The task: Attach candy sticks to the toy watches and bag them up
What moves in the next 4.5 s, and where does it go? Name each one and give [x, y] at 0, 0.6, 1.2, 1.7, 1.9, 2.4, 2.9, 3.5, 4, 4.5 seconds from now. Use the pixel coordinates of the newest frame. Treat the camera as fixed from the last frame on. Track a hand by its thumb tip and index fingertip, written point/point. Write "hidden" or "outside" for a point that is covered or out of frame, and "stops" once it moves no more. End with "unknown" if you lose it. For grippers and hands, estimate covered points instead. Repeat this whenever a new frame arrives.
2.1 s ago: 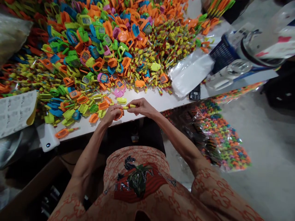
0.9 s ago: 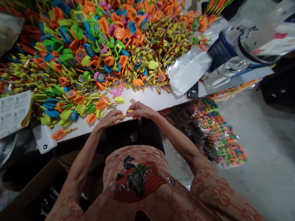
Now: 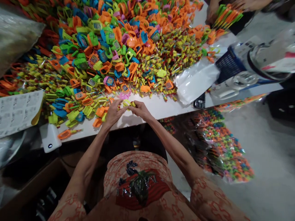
yellow-green toy watch: [126, 103] [126, 116] [126, 119] [125, 121] [124, 122] [111, 109] hidden hidden hidden hidden
yellow candy stick: [133, 104] [131, 111] [132, 115] [131, 118] [131, 119] [118, 108] hidden hidden hidden hidden
pink toy watch: [124, 95] [124, 95] [124, 95] [124, 95] [124, 95] [124, 95] [124, 97] [135, 108] [144, 115] [145, 119]
left hand: [127, 107]/[125, 103] [126, 116]/[125, 118] [128, 119]/[127, 121] [128, 121]/[128, 122] [130, 118]/[128, 122] [116, 110]/[114, 113] [122, 98]/[122, 98] [135, 104]/[133, 111] [142, 115]/[140, 113] [145, 119]/[143, 117]
right hand: [125, 107]/[131, 109] [129, 114]/[127, 111] [130, 117]/[131, 116] [132, 120]/[131, 117] [132, 120]/[130, 117] [126, 106]/[124, 103] [129, 93]/[130, 96] [141, 102]/[141, 102] [148, 111]/[144, 111] [147, 116]/[144, 116]

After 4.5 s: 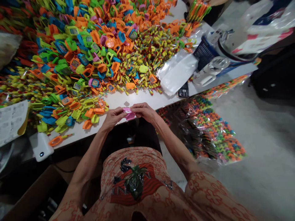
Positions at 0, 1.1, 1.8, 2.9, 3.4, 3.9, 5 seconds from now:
pink toy watch: [129, 114] [122, 111] [127, 115] [129, 112] [123, 115] [109, 107] [108, 115]
left hand: [129, 114]/[129, 113] [125, 112]/[127, 111] [134, 116]/[131, 116] [133, 114]/[133, 115] [129, 116]/[126, 117] [116, 106]/[111, 106] [116, 115]/[114, 111]
right hand: [130, 111]/[129, 111] [125, 104]/[124, 107] [130, 111]/[134, 113] [131, 113]/[133, 110] [122, 115]/[128, 113] [126, 92]/[125, 89] [111, 109]/[116, 108]

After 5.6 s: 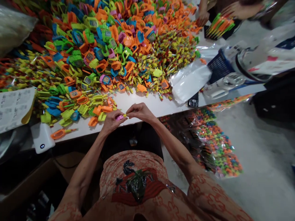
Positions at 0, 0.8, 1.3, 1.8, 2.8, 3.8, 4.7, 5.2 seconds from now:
pink toy watch: [120, 117] [102, 98] stops
orange toy watch: [110, 102] [129, 103] [123, 104] [126, 110] [126, 111] [123, 114] hidden hidden
yellow candy stick: hidden hidden [141, 98] [134, 104] [133, 105] [130, 112] hidden hidden
orange toy watch: [121, 87] [121, 87] [121, 87] [121, 87] [121, 87] [121, 87] [120, 92] [123, 108]
left hand: [128, 118]/[124, 117] [134, 101]/[128, 102] [130, 105]/[126, 102] [134, 109]/[130, 107] [134, 110]/[131, 109] [127, 115]/[124, 116] [122, 87]/[121, 84] [129, 104]/[126, 102]
right hand: [125, 116]/[127, 115] [134, 103]/[136, 98] [137, 98]/[139, 99] [131, 103]/[135, 103] [129, 105]/[132, 104] [128, 108]/[128, 109] [140, 88]/[138, 87] [139, 92]/[137, 92]

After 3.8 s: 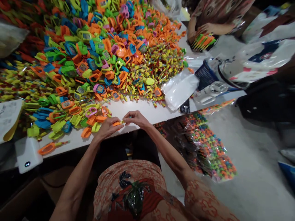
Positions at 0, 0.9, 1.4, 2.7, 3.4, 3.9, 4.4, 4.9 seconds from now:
orange toy watch: [115, 96] [114, 102] [117, 117] [122, 125] [117, 111] [113, 101] stops
yellow candy stick: hidden hidden [135, 98] [128, 123] hidden hidden hidden hidden
orange toy watch: hidden hidden hidden hidden hidden [102, 92] [119, 120] [117, 124]
left hand: [121, 125]/[118, 126] [116, 97]/[115, 94] [123, 115]/[120, 112] [129, 127]/[127, 126] [99, 94]/[105, 93] [105, 94]/[104, 91] [117, 117]/[117, 116] [119, 122]/[120, 122]
right hand: [122, 119]/[123, 119] [134, 96]/[132, 95] [133, 101]/[131, 100] [127, 125]/[128, 124] [123, 99]/[123, 96] unknown

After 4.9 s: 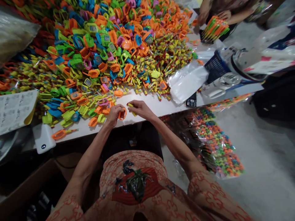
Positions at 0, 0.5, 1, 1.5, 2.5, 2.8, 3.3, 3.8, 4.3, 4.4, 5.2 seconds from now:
orange toy watch: [122, 114] [125, 116] [124, 115] [122, 106] [122, 98] stops
pink toy watch: hidden hidden hidden hidden [115, 90] [121, 96] [124, 103] [127, 109] [129, 112] [129, 111] [127, 113]
yellow candy stick: hidden hidden hidden hidden [127, 92] [129, 95] [133, 100] [132, 106] [132, 109] [132, 108] [130, 113]
blue toy watch: hidden hidden hidden hidden hidden [125, 98] [132, 98] stops
left hand: [124, 111]/[124, 111] [127, 112]/[127, 112] [128, 111]/[127, 113] [129, 106]/[124, 109] [116, 93]/[113, 93] [122, 96]/[119, 97] [130, 103]/[124, 102] [133, 111]/[130, 107] [134, 113]/[133, 107] [133, 113]/[134, 106] [128, 116]/[127, 116]
right hand: [127, 109]/[128, 107] [130, 100]/[134, 101] [130, 100]/[135, 102] [129, 97]/[134, 99] [124, 91]/[127, 93] [127, 92]/[128, 94] [133, 99]/[133, 100] [131, 105]/[131, 107] [131, 105]/[133, 111] [130, 105]/[133, 111] [132, 107]/[136, 114]

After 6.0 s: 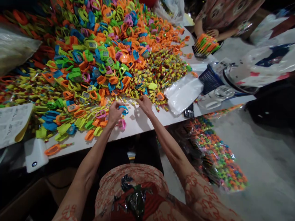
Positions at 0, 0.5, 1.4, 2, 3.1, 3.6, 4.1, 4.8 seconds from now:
blue toy watch: [124, 110] [124, 122] [123, 126] [116, 117] [111, 101] stops
yellow candy stick: [140, 99] [130, 116] [131, 121] [125, 114] hidden hidden hidden hidden
orange toy watch: hidden hidden hidden hidden [123, 113] [132, 117] [131, 119] [129, 123]
yellow candy stick: hidden hidden hidden hidden [131, 115] [138, 114] [138, 120] [135, 121]
left hand: [123, 109]/[123, 106] [127, 120]/[126, 120] [129, 123]/[128, 126] [120, 117]/[119, 117] [127, 114]/[122, 118] [150, 112]/[155, 109] unknown
right hand: [137, 101]/[138, 102] [131, 114]/[130, 116] [131, 121]/[130, 121] [130, 113]/[130, 110] [129, 113]/[132, 111] [136, 118]/[138, 110] [136, 119]/[139, 116] [136, 117]/[137, 118]

